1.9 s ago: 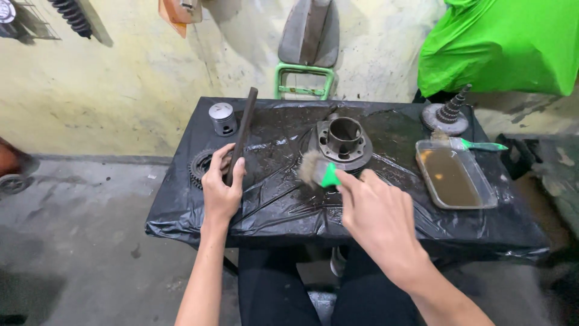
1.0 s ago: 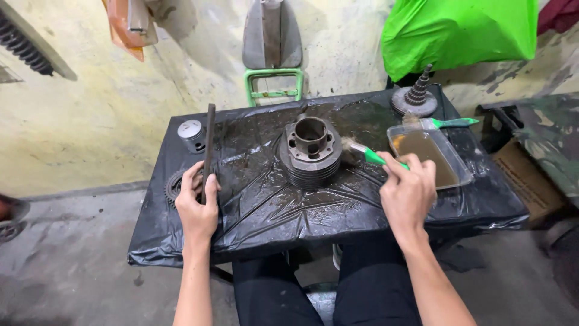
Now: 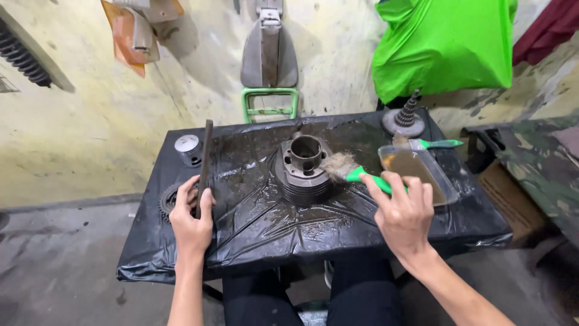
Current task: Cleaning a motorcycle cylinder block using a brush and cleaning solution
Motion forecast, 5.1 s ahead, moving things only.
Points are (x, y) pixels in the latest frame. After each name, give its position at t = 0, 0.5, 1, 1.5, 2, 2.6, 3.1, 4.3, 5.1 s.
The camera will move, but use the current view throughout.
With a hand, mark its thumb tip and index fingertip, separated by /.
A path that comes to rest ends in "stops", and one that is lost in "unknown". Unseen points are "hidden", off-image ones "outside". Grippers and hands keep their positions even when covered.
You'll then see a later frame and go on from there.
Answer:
green-handled paintbrush with frayed bristles: (358, 175) (304, 191) (359, 162) (308, 190) (359, 178) (333, 137) (359, 173) (354, 185) (306, 185)
right hand: (386, 190)/(365, 178) (341, 205)/(315, 194) (390, 172)/(368, 164) (342, 200)/(316, 193) (394, 186)/(369, 183) (360, 145)/(341, 138) (394, 185)/(368, 177) (395, 195)/(360, 187) (343, 195)/(316, 188)

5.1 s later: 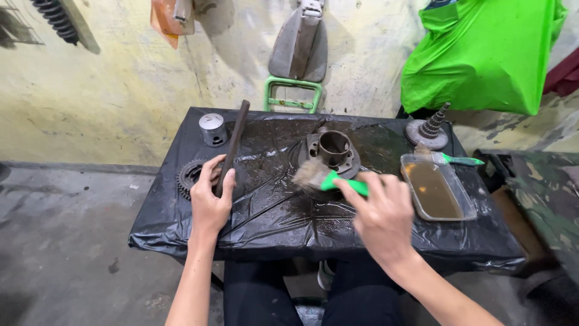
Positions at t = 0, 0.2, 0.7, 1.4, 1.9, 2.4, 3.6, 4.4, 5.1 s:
green-handled paintbrush with frayed bristles: (331, 180) (373, 191) (339, 198) (383, 175) (380, 183) (385, 191) (395, 177) (381, 188) (341, 189)
right hand: (367, 196)/(341, 184) (416, 212)/(383, 190) (359, 211)/(350, 195) (396, 186)/(391, 178) (397, 198)/(390, 183) (405, 206)/(395, 193) (423, 196)/(408, 184) (419, 205)/(391, 189) (382, 205)/(353, 188)

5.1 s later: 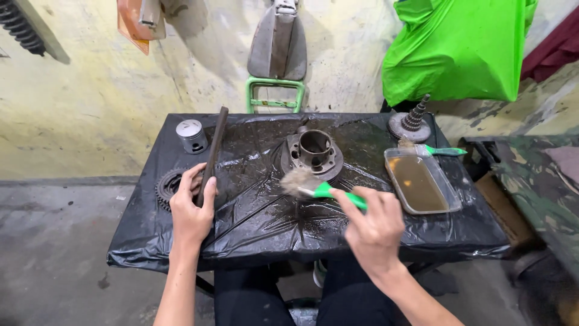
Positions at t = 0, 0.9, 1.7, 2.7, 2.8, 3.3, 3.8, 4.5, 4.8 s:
green-handled paintbrush with frayed bristles: (324, 190) (285, 161) (280, 125) (282, 127) (280, 115) (349, 110) (352, 123) (379, 174) (370, 159)
right hand: (367, 204)/(336, 189) (314, 165)/(298, 156) (282, 106)/(281, 103) (278, 103)/(277, 104) (282, 91)/(282, 90) (362, 82)/(369, 76) (373, 101)/(380, 97) (409, 163)/(420, 162) (393, 155)/(394, 160)

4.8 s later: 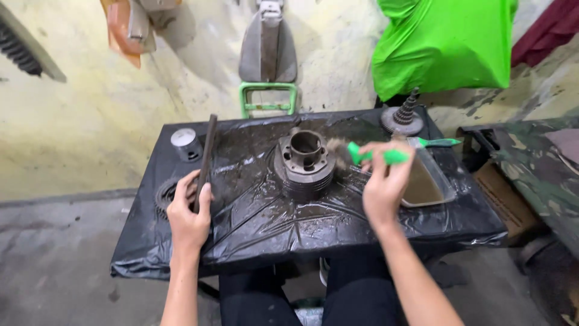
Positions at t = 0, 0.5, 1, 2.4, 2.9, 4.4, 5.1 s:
green-handled paintbrush with frayed bristles: (358, 154) (337, 192) (313, 187) (361, 171) (367, 167) (322, 107) (265, 132)
right hand: (380, 148)/(381, 153) (363, 191)/(366, 189) (338, 185)/(342, 184) (395, 157)/(395, 158) (403, 153)/(403, 154) (330, 75)/(338, 65) (258, 117)/(259, 112)

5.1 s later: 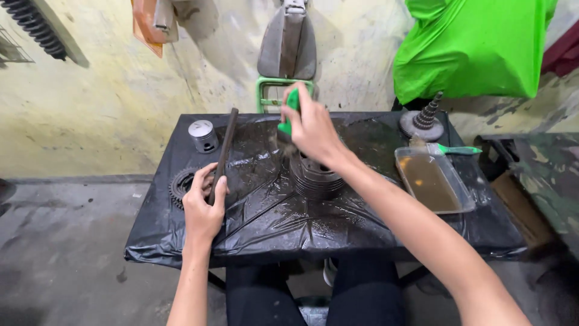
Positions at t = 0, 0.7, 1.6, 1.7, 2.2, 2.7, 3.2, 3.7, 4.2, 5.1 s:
green-handled paintbrush with frayed bristles: (287, 125) (289, 152) (290, 139) (291, 132) (285, 134) (280, 138) (289, 159) (446, 158) (458, 180) (323, 199)
right hand: (281, 109)/(282, 104) (280, 130)/(281, 126) (288, 134)/(287, 128) (286, 119)/(284, 116) (280, 125)/(277, 121) (277, 137)/(273, 133) (287, 154)/(285, 150) (481, 138)/(490, 143) (491, 171)/(502, 173) (344, 208)/(343, 204)

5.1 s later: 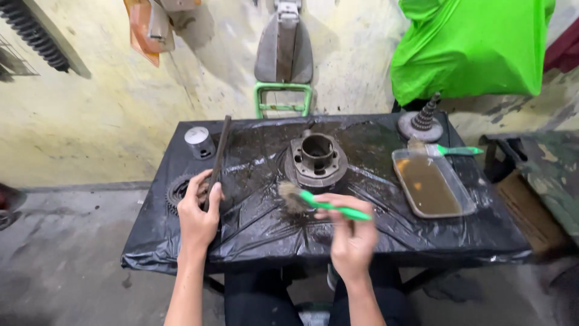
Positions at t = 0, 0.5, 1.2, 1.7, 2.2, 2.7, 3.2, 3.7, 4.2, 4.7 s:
green-handled paintbrush with frayed bristles: (313, 200) (335, 207) (314, 208) (318, 208) (323, 195) (345, 186) (373, 174) (357, 186) (344, 187) (375, 169)
right hand: (334, 209)/(333, 205) (364, 213)/(363, 209) (329, 215)/(325, 215) (330, 217)/(331, 220) (347, 204)/(348, 202) (373, 186)/(375, 184) (403, 182)/(402, 183) (383, 196)/(388, 202) (364, 193)/(375, 201) (394, 178)/(405, 190)

